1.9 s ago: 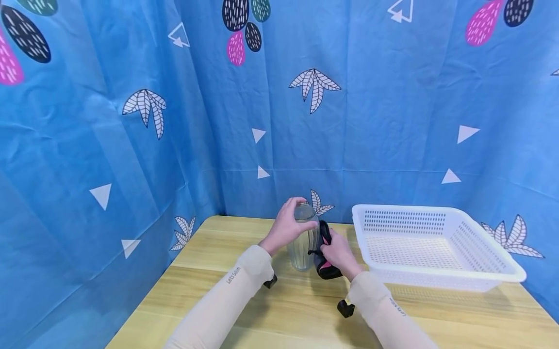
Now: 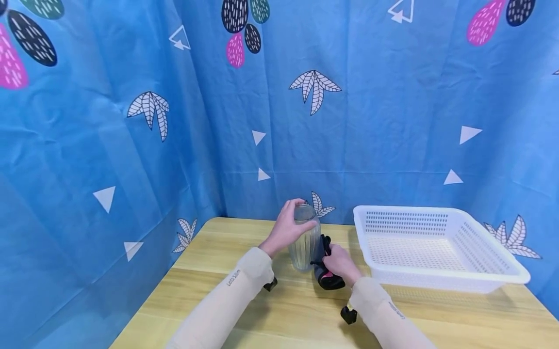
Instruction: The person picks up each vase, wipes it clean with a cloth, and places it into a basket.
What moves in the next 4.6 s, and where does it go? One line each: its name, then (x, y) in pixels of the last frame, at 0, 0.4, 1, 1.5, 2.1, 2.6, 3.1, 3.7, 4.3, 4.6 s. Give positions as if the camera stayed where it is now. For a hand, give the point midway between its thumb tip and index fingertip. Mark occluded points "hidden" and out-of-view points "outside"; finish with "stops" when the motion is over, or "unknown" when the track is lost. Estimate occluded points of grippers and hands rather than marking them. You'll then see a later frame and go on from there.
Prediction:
dark gray and pink cloth: (325, 265) (326, 246) (324, 236) (324, 263) (326, 246) (323, 236) (322, 264) (324, 245) (324, 233) (323, 253)
right hand: (321, 257) (323, 227) (325, 221) (323, 253) (321, 230) (322, 221) (321, 257) (321, 229) (324, 224) (322, 246)

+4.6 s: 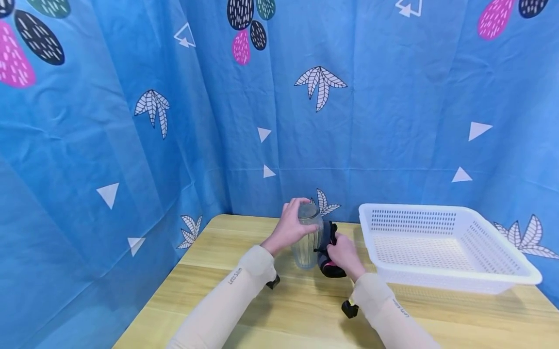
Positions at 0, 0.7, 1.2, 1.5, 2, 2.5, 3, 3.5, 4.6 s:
dark gray and pink cloth: (328, 251) (329, 244) (327, 221) (327, 239) (326, 261) (329, 237) (328, 225) (326, 257) (328, 226)
right hand: (327, 244) (326, 228) (325, 206) (327, 233) (324, 257) (325, 221) (327, 214) (324, 252) (328, 212)

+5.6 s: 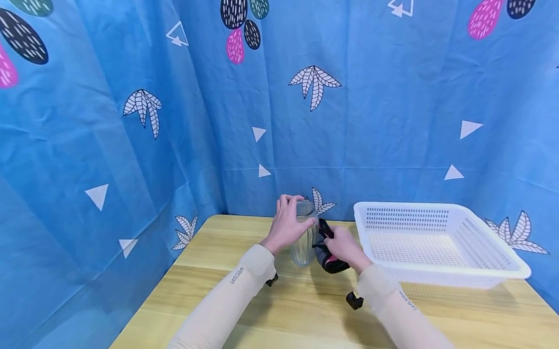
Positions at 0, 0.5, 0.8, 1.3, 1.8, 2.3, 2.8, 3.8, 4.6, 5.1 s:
dark gray and pink cloth: (326, 247) (323, 219) (325, 238) (324, 263) (327, 233) (325, 222) (327, 245) (327, 235) (325, 249) (325, 262)
right hand: (321, 239) (319, 204) (323, 230) (322, 258) (321, 218) (323, 208) (325, 239) (322, 217) (324, 244) (321, 257)

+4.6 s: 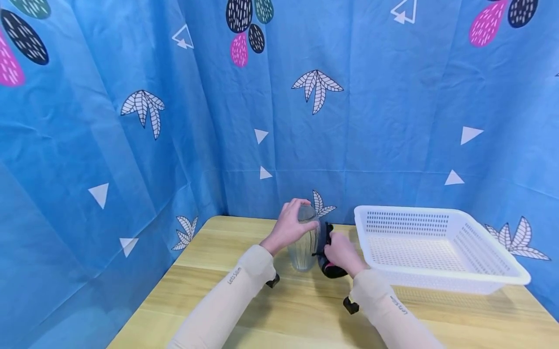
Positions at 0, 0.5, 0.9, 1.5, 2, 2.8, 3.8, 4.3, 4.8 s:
dark gray and pink cloth: (326, 251) (325, 265) (328, 239) (325, 231) (324, 257) (326, 241) (326, 259) (328, 256) (327, 228)
right hand: (325, 246) (322, 259) (323, 224) (325, 218) (321, 252) (322, 224) (321, 250) (321, 247) (322, 212)

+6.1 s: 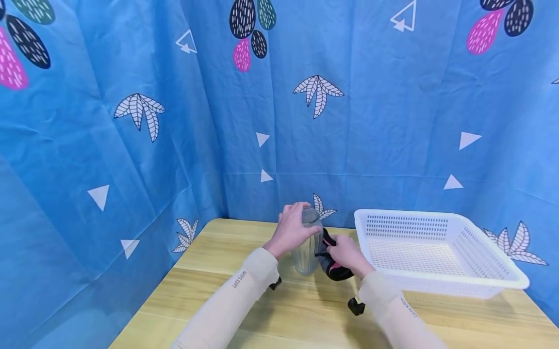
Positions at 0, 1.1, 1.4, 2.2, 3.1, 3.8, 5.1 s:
dark gray and pink cloth: (329, 256) (328, 258) (326, 269) (329, 228) (328, 268) (331, 243) (326, 273)
right hand: (323, 248) (324, 249) (324, 264) (324, 215) (325, 265) (325, 233) (324, 269)

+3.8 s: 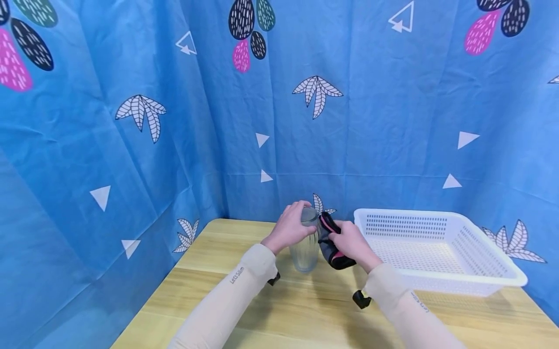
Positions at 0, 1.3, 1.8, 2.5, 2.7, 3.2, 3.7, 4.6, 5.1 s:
dark gray and pink cloth: (331, 242) (326, 272) (329, 247) (328, 243) (328, 257) (328, 268) (328, 243) (328, 255) (327, 271)
right hand: (325, 232) (324, 268) (322, 236) (327, 231) (325, 248) (323, 263) (321, 231) (325, 245) (321, 264)

